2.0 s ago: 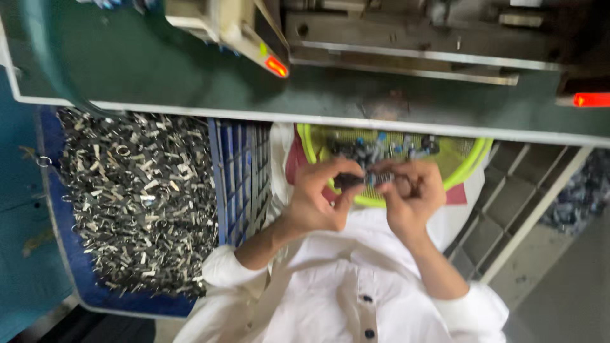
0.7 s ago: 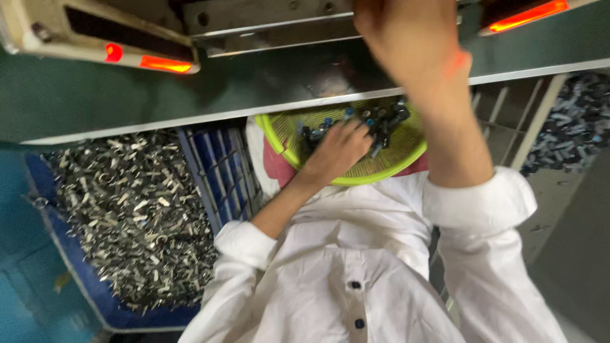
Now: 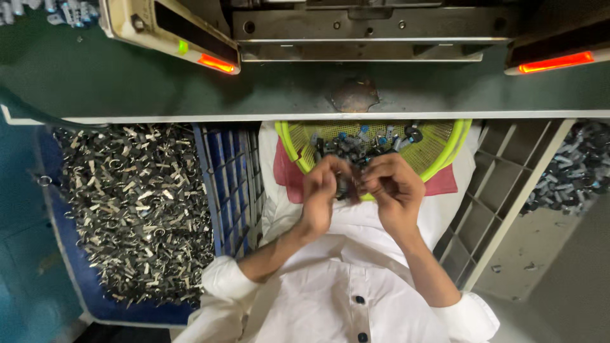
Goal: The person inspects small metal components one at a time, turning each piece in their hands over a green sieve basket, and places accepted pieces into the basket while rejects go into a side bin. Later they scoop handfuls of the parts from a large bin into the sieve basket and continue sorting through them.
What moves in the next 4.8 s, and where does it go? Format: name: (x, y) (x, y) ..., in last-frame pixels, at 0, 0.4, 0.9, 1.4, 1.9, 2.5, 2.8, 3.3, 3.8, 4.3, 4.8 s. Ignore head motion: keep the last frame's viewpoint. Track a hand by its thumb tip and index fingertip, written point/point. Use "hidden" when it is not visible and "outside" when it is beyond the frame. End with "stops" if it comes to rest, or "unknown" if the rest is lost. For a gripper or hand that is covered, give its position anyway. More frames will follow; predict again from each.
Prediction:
grey lock cylinder with blue cap: (354, 187) (345, 186) (356, 181) (390, 140) outside hidden hidden hidden hidden hidden hidden
grey lock cylinder with blue cap: hidden hidden hidden hidden hidden (352, 185) (363, 177) hidden hidden hidden hidden
black-headed key: hidden hidden hidden (292, 169) (306, 176) (323, 186) (338, 192) hidden hidden hidden hidden
black-headed key: hidden hidden hidden hidden hidden hidden hidden hidden hidden (393, 182) (370, 183)
left hand: (335, 173)/(347, 176) (340, 198)/(325, 148) (328, 187)/(337, 175) (305, 180)/(311, 170) (279, 188)/(314, 202) (334, 191)/(329, 177) (325, 191)/(333, 189) (332, 230)/(354, 216) (392, 168)/(401, 153) (386, 184)/(402, 175) (378, 190)/(378, 175)
right hand: (364, 176)/(366, 175) (350, 189)/(347, 177) (363, 180)/(374, 177) (383, 140)/(409, 133) (425, 12)/outside (361, 183)/(362, 174) (363, 181)/(375, 170) (424, 54)/(447, 53) unknown

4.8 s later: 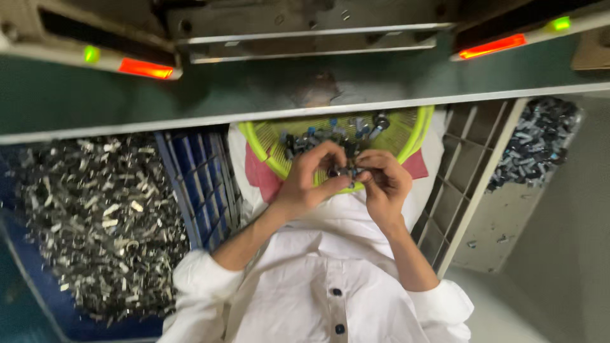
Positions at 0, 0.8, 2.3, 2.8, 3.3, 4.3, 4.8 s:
grey lock cylinder with blue cap: (355, 172) (350, 158) hidden hidden hidden hidden hidden
black-headed key: (336, 172) (285, 202) hidden hidden hidden hidden hidden
grey lock cylinder with blue cap: hidden hidden (337, 159) (378, 101) hidden hidden hidden
grey lock cylinder with blue cap: hidden hidden hidden hidden hidden (367, 164) (389, 33)
left hand: (345, 179)/(344, 164) (306, 201)/(298, 197) (316, 169)/(307, 161) (266, 189)/(261, 187) (383, 142)/(371, 136) (348, 175)/(346, 162) (299, 174)/(302, 166)
right hand: (358, 171)/(364, 162) (346, 158)/(368, 148) (350, 156)/(351, 151) (376, 81)/(378, 93) outside (365, 167)/(379, 165) (376, 39)/(401, 39)

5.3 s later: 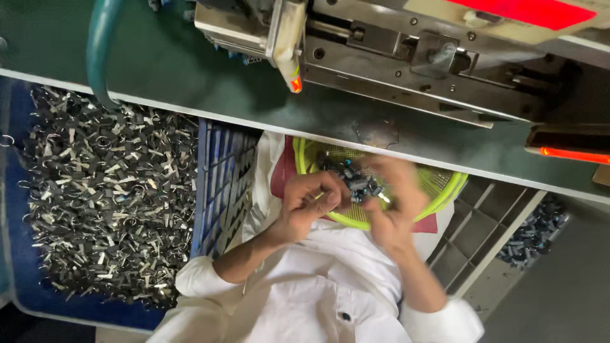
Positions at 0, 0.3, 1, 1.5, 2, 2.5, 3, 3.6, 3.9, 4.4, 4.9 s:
grey lock cylinder with blue cap: hidden (364, 201) (355, 195) (453, 108) hidden hidden hidden hidden hidden hidden hidden
grey lock cylinder with blue cap: hidden hidden hidden hidden hidden hidden (368, 225) (379, 210) hidden hidden hidden
black-headed key: hidden hidden hidden hidden hidden hidden (358, 223) (337, 222) hidden hidden hidden
grey lock cylinder with blue cap: hidden hidden hidden hidden hidden hidden hidden hidden hidden (323, 197) (340, 195)
black-headed key: hidden hidden hidden hidden hidden hidden hidden hidden hidden (293, 210) (310, 193)
left hand: (335, 199)/(338, 202) (352, 206)/(352, 193) (330, 205)/(343, 196) (309, 216)/(319, 201) (357, 196)/(355, 187) (343, 196)/(346, 190) (357, 223)/(359, 215) (332, 216)/(338, 211) (333, 215)/(333, 212) (293, 206)/(304, 209) (322, 198)/(323, 186)
right hand: (368, 186)/(374, 178) (369, 199)/(385, 197) (357, 204)/(370, 192) (459, 115)/(469, 121) (453, 129)/(446, 116) (372, 214)/(376, 199) (362, 221)/(369, 211) (379, 205)/(396, 200) (457, 119)/(472, 110) (359, 188)/(370, 167) (350, 205)/(359, 203)

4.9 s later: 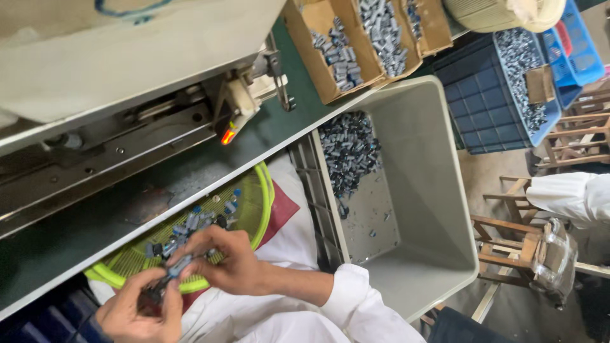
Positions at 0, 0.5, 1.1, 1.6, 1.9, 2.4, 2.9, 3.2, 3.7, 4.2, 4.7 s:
grey lock cylinder with blue cap: (178, 267) (173, 260) (197, 193) (220, 181) hidden hidden hidden hidden hidden hidden hidden
grey lock cylinder with blue cap: hidden hidden hidden hidden hidden hidden hidden (210, 269) (215, 239) (217, 236) hidden
left hand: (172, 281)/(162, 272) (177, 287)/(169, 274) (198, 259)/(187, 242) (194, 244)/(194, 240) (193, 252)/(191, 248) (187, 237)/(182, 223) (183, 248)/(185, 235) (200, 270)/(197, 263) (194, 260)/(187, 250) outside (178, 251)/(175, 248)
right hand: (185, 270)/(189, 261) (177, 255)/(184, 249) (185, 212)/(200, 190) (218, 184)/(222, 167) (218, 227)/(218, 218) (218, 232)/(206, 222) (217, 236)/(208, 226) (221, 235)/(212, 225) (218, 239)/(229, 225) (213, 237)/(222, 223) (117, 137)/(88, 126)

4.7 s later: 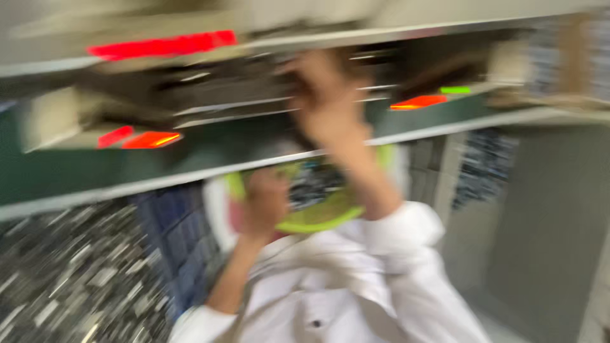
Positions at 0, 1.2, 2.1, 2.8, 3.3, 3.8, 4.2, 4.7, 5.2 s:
grey lock cylinder with blue cap: hidden hidden hidden (278, 200) (294, 191) hidden hidden hidden hidden
left hand: (279, 196)/(277, 193) (298, 207)/(293, 189) (299, 116)/(290, 95) (271, 202)/(264, 178) (292, 215)/(287, 188) (281, 211)/(280, 187) (277, 211)/(282, 188) (283, 188)/(281, 177) (308, 215)/(294, 199)
right hand: (295, 80)/(284, 64) (293, 209)/(300, 206) (271, 109)/(267, 96) (297, 211)/(301, 204) (297, 188)/(306, 187) (257, 95)/(267, 76) (268, 150)/(267, 129) (304, 204)/(307, 192) (327, 204)/(325, 201)

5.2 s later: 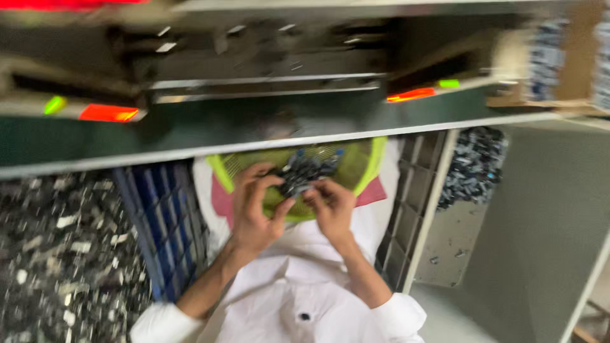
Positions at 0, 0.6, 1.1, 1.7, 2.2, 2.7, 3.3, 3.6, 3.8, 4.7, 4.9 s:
grey lock cylinder with blue cap: hidden (303, 198) (307, 206) (338, 188) hidden hidden hidden hidden hidden hidden hidden
black-headed key: hidden hidden hidden hidden hidden hidden (283, 195) (94, 251) hidden hidden hidden
left hand: (290, 203)/(276, 186) (287, 208)/(279, 199) (300, 216)/(282, 210) (109, 242)/(144, 254) (296, 210)/(290, 201) (319, 182)/(316, 174) (288, 201)/(286, 192) (88, 236)/(93, 224) (59, 242)/(69, 210) (307, 212)/(305, 194) (314, 218)/(309, 198)
right hand: (311, 193)/(310, 190) (308, 200)/(319, 192) (308, 212)/(328, 202) (331, 190)/(343, 182) unknown

